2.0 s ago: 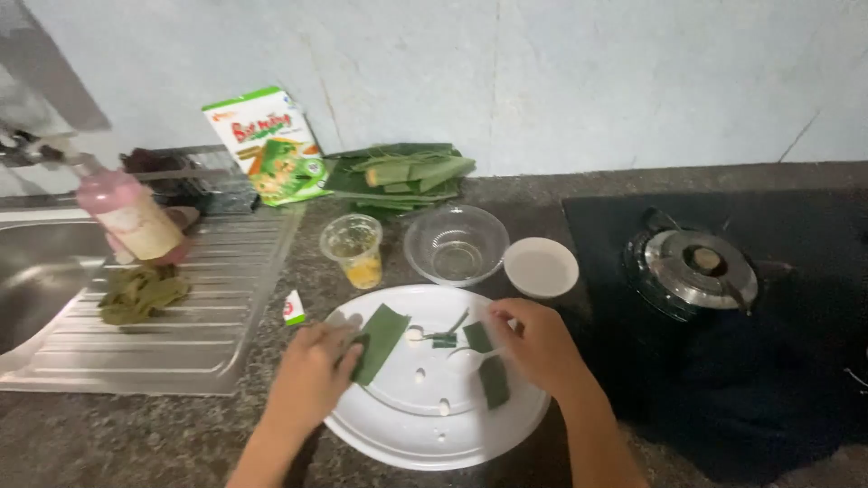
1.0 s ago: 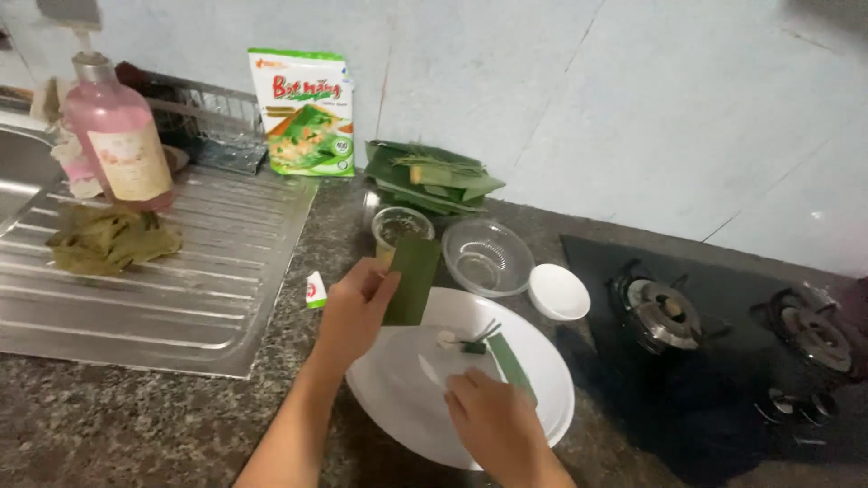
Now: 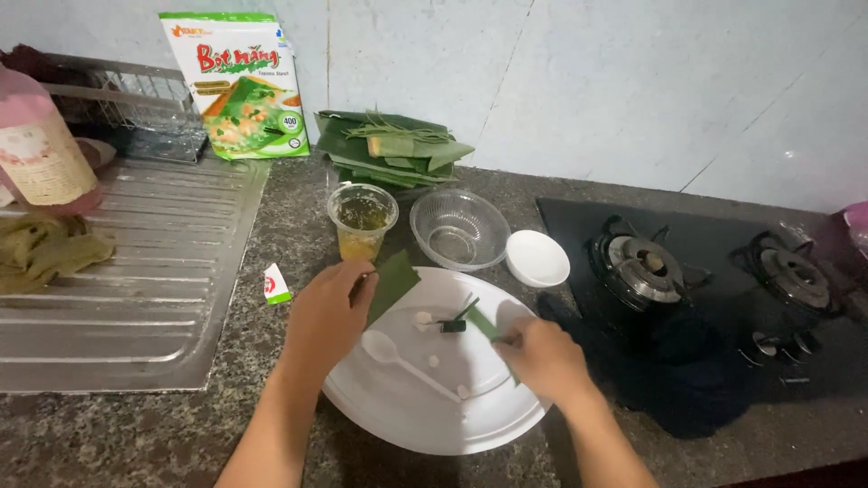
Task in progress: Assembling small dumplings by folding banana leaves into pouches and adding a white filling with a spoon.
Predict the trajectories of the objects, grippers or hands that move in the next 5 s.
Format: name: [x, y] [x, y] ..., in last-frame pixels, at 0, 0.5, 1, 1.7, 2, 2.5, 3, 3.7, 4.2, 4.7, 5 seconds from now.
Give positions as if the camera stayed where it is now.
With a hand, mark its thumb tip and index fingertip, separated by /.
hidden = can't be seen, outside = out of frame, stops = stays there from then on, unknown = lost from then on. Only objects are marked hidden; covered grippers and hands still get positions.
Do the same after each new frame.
wide banana leaf piece: [389, 285] [415, 302] [407, 288] stops
narrow banana leaf strip: [491, 335] [461, 295] [433, 276] [425, 296] [421, 286] [419, 287] [440, 300] [467, 307] [460, 300] [454, 291] [454, 287]
small white dough ball: [433, 361] [433, 361] [433, 361] [433, 361] [433, 361] [436, 360] [452, 331] hidden hidden hidden hidden
left hand: [371, 282]/[372, 280] [380, 289]/[383, 270] [443, 261]/[454, 284] [427, 285]/[437, 292] [422, 280]/[431, 285] [419, 280]/[419, 282] [439, 291]/[444, 293] [465, 316]/[465, 283] [464, 313]/[467, 277] [465, 310]/[454, 259] [468, 310]/[454, 257]
right hand: [497, 346]/[504, 350] [469, 299]/[484, 320] [483, 318]/[469, 323] [473, 389]/[478, 385] [467, 372]/[456, 361] [444, 363]/[438, 361] [458, 333]/[452, 328] [464, 324]/[461, 317] [468, 328]/[473, 299] [504, 292]/[470, 291] [507, 290]/[479, 281]

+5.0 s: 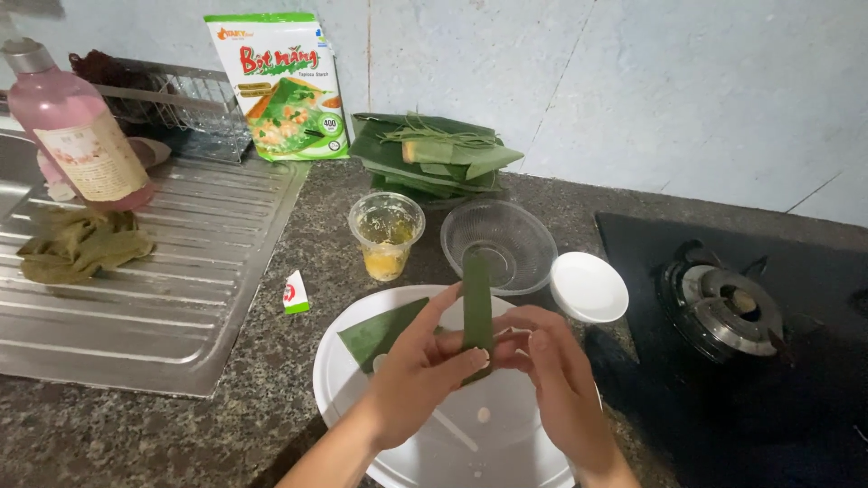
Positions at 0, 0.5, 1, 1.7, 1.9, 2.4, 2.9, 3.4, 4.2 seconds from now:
narrow banana leaf strip: [476, 316] [474, 314] [481, 312] [500, 321] [509, 336] [494, 324] [483, 307] [486, 304] [484, 312]
left hand: [481, 353]/[474, 283] [483, 349]/[499, 324] [477, 337]/[507, 334] [491, 358]/[519, 354] [497, 365]/[524, 354] [488, 349]/[509, 342] [476, 336]/[501, 339] [479, 342]/[508, 347] [477, 340]/[502, 342]
right hand: [533, 331]/[501, 314] [495, 346]/[484, 303] [492, 348]/[482, 316] [498, 352]/[478, 325] [500, 358]/[481, 331] [492, 343]/[477, 337] [488, 352]/[477, 326] [492, 353]/[478, 332] [490, 355]/[474, 341]

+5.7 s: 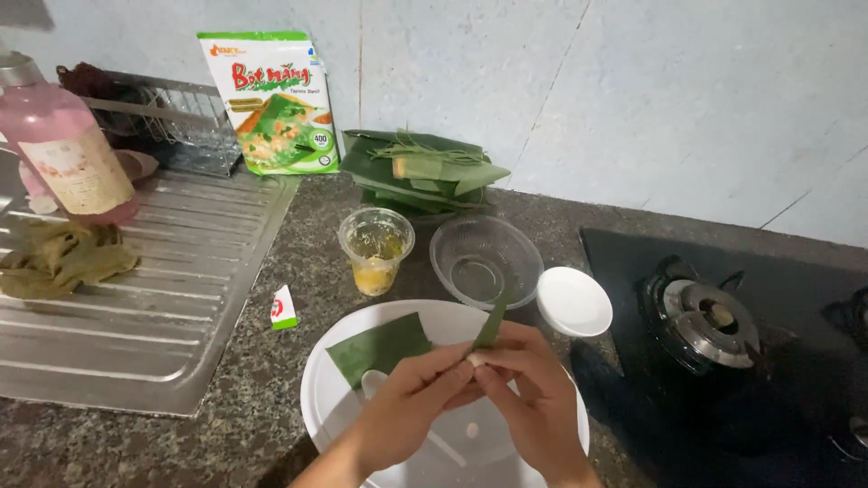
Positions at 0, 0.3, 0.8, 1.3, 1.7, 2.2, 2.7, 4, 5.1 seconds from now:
left hand: [469, 366]/[501, 346] [463, 356]/[498, 357] [469, 358]/[500, 362] [478, 374]/[497, 379] [477, 372]/[494, 385] [474, 365]/[498, 369] [471, 362]/[488, 376] [482, 370]/[495, 394] [477, 365]/[490, 391]
right hand: [483, 369]/[472, 354] [482, 369]/[474, 353] [484, 370]/[475, 357] [477, 379]/[468, 366] [478, 385]/[473, 346] [483, 376]/[482, 330] [489, 369]/[474, 336] [491, 378]/[484, 337] [514, 369]/[484, 343]

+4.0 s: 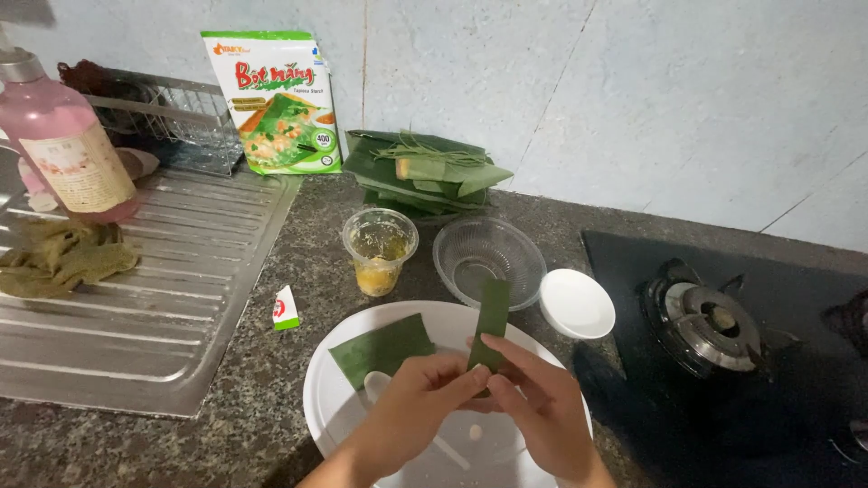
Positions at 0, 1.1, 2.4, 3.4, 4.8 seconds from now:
left hand: [485, 370]/[498, 394] [479, 365]/[492, 392] [486, 370]/[489, 392] [479, 362]/[484, 386] [474, 363]/[479, 387]
right hand: [494, 378]/[486, 337] [517, 369]/[486, 344] [514, 372]/[480, 349] [479, 376]/[462, 349] [477, 381]/[462, 350]

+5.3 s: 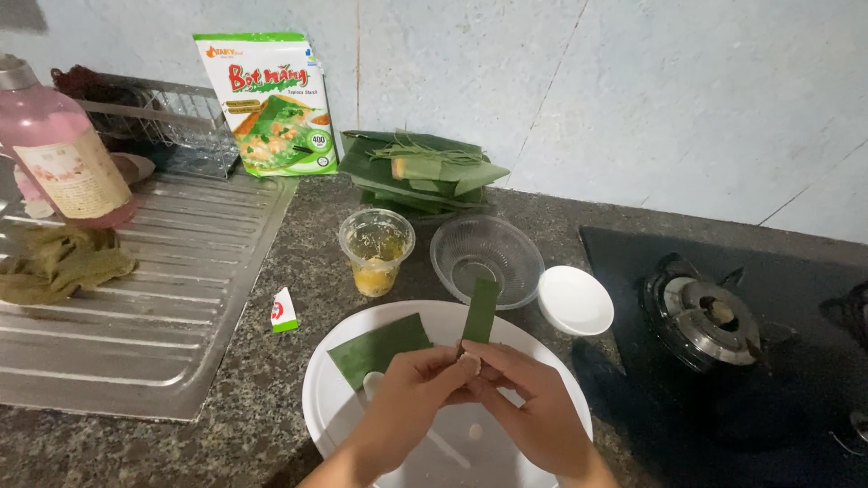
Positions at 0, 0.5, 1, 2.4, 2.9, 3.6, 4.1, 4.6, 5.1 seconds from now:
narrow banana leaf strip: [479, 324] [450, 308] [419, 290] [417, 302] [411, 306] [422, 313] [428, 308] stops
white plastic spoon: [433, 436] [433, 436] [433, 436] hidden hidden [423, 223] [328, 256] [320, 260] [322, 261]
small white dough ball: [471, 362] [445, 339] [418, 324] [417, 333] [409, 340] [418, 344] [424, 342] stops
left hand: [474, 360]/[479, 386] [447, 336]/[465, 349] [419, 322]/[434, 328] [414, 331]/[433, 337] [405, 337]/[429, 337] [414, 344]/[438, 350] [418, 348]/[432, 361] [416, 345]/[437, 350] [422, 341]/[445, 348]
right hand: [473, 378]/[461, 343] [441, 433]/[455, 432] [458, 433]/[469, 446] unknown

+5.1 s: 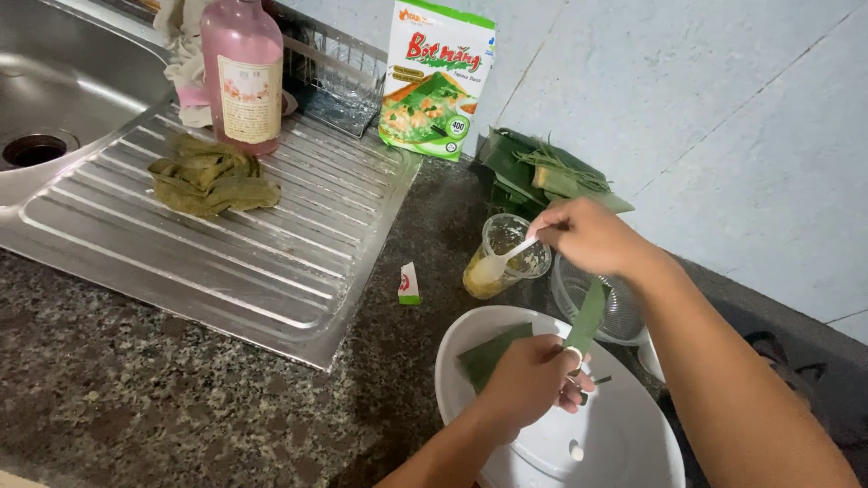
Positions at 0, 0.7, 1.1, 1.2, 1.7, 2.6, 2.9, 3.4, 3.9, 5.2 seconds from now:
narrow banana leaf strip: [585, 324] [586, 325] [584, 325] [582, 325] [563, 320] [601, 337] [610, 348] [615, 355] [619, 353] [626, 362]
white plastic spoon: [509, 255] [510, 252] [506, 255] [510, 247] [640, 304] [626, 374] [625, 379] [623, 385] [624, 390] [624, 393]
small white dough ball: [574, 355] [574, 356] [572, 356] [570, 355] [557, 346] [589, 367] [591, 376] [589, 383] stops
left hand: [570, 355]/[588, 368] [570, 358]/[588, 370] [569, 356]/[587, 368] [566, 355]/[585, 367] [555, 346]/[579, 349] [585, 362]/[603, 374] [586, 369]/[603, 387] [587, 375]/[603, 390] [593, 374]/[610, 387] [590, 375]/[602, 399]
right hand: [539, 230]/[525, 239] [544, 226]/[525, 239] [540, 232]/[521, 241] [548, 227]/[526, 232] [708, 341]/[696, 326] [664, 386]/[650, 381] [670, 390]/[655, 385] [670, 393]/[653, 390] [671, 394]/[654, 391] [673, 399]/[656, 396]

